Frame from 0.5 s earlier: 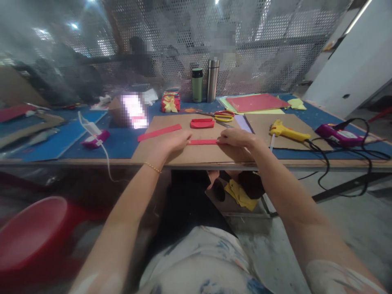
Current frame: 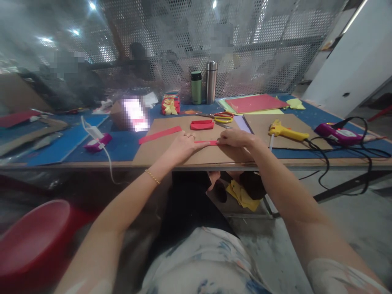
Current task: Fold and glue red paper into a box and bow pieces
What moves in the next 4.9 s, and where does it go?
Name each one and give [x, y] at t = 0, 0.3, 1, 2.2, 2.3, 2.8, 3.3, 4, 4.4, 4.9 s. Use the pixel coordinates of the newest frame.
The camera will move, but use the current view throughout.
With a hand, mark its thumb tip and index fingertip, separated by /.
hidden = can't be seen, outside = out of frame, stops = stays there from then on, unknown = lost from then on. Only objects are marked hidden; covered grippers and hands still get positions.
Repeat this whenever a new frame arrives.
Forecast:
folded red paper strip: [205, 143] [205, 143] [205, 142] [194, 144] [194, 144] [195, 145] stops
left hand: [194, 146]/[209, 142] [193, 146]/[208, 143] [194, 147]/[210, 143] [176, 143]/[180, 141] [177, 144]/[179, 147] [177, 146]/[175, 150] [176, 145]/[176, 148] [183, 153]/[185, 150] [174, 153]/[178, 152] [193, 152]/[195, 150]
right hand: [217, 143]/[222, 145] [218, 141]/[223, 143] [215, 150]/[216, 152] [208, 150]/[197, 148] stops

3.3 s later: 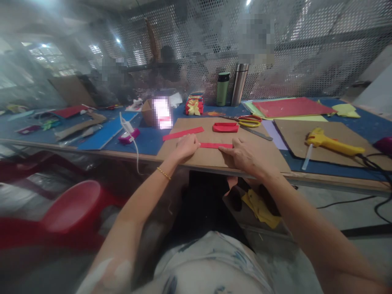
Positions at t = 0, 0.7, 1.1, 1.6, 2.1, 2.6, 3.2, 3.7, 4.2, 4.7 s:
left hand: [197, 144]/[196, 147] [203, 153]/[206, 149] [195, 151]/[198, 151] [214, 153]/[216, 151] [198, 148]/[202, 149] [220, 154]/[216, 148] [218, 147]/[216, 146] [213, 142]/[212, 147] [211, 143]/[212, 143] [212, 143]/[211, 143]
right hand: [229, 153]/[218, 149] [230, 154]/[219, 149] [228, 154]/[220, 151] [227, 152]/[219, 149] [228, 152]/[220, 148] [247, 152]/[245, 155] [236, 148]/[236, 152] [237, 143]/[235, 148] stops

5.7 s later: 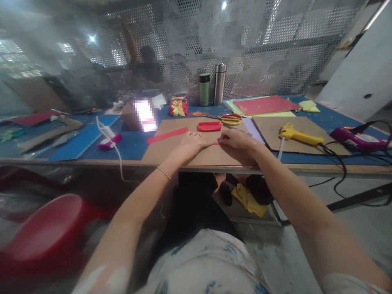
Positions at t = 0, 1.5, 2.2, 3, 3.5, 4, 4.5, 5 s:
folded red paper strip: [209, 144] [218, 143] [206, 144] stops
left hand: [203, 144]/[214, 143] [201, 143]/[213, 142] [192, 143]/[195, 144] [186, 143]/[188, 146] [192, 143]/[195, 144] [195, 149]/[199, 145] [183, 150]/[185, 147] [185, 152]/[186, 154]
right hand: [220, 141]/[221, 143] [231, 147]/[233, 148] [207, 157]/[207, 155] unknown

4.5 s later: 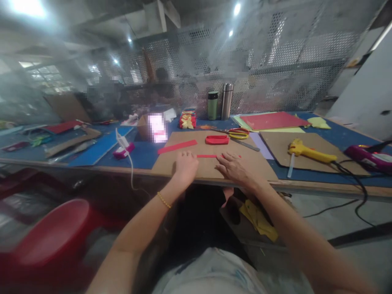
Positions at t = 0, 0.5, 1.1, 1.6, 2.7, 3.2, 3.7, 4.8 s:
folded red paper strip: [212, 156] [211, 157] [212, 156] [212, 157] [214, 157] [214, 152] [215, 146] [211, 146]
left hand: [192, 161]/[193, 158] [194, 163]/[195, 165] [194, 160]/[195, 161] [223, 167]/[225, 162] [209, 158]/[208, 158] [208, 152]/[209, 153] [214, 149]/[214, 153] [210, 150]/[207, 153]
right hand: [215, 168]/[214, 163] [215, 166]/[215, 160] [215, 168]/[214, 163] [220, 168]/[212, 164] [215, 166]/[214, 162] [219, 153]/[218, 155] [219, 147]/[219, 150] [215, 145]/[214, 149]

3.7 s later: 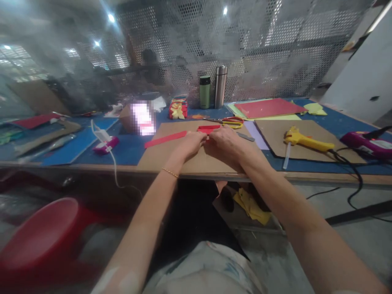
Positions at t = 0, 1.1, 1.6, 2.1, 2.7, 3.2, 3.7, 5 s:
folded red paper strip: [206, 139] [202, 138] [195, 144] [202, 147] [205, 146] stops
yellow hot glue gun: [304, 140] [304, 140] [304, 140] [304, 140] [302, 136] [302, 138] [254, 146] [249, 147]
left hand: [205, 142]/[205, 146] [201, 143]/[197, 147] [183, 147]/[180, 152] [207, 148]/[208, 149] [207, 144]/[208, 147] [208, 146]/[208, 148] [210, 147]/[214, 146] [211, 147]/[214, 146]
right hand: [210, 140]/[210, 143] [205, 138]/[205, 142] [215, 138]/[215, 144] [221, 141]/[221, 147] [298, 138]/[302, 136] [297, 142]/[299, 144] [255, 148]/[252, 159] [247, 149]/[250, 159]

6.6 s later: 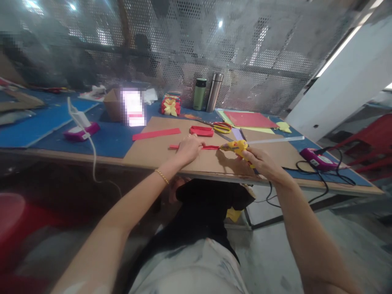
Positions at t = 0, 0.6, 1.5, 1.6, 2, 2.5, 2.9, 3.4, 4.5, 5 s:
yellow hot glue gun: [241, 149] [249, 146] [243, 150] [242, 150] [223, 149] [215, 149] [223, 149] [221, 148] [236, 146] [240, 146]
left hand: [201, 146]/[204, 146] [211, 148]/[214, 149] [199, 146]/[204, 144] [193, 144]/[197, 142] [187, 148]/[189, 149] [187, 148]/[188, 151] [188, 148]/[189, 151] [187, 148]/[188, 151] [188, 147]/[199, 149] [202, 148]/[202, 151]
right hand: [239, 150]/[238, 161] [250, 149]/[245, 160] [246, 152]/[240, 164] [244, 152]/[238, 163] [223, 151]/[222, 161] [215, 150]/[214, 161] [223, 151]/[223, 161] [220, 150]/[222, 161] [236, 148]/[233, 160] [240, 149]/[236, 160]

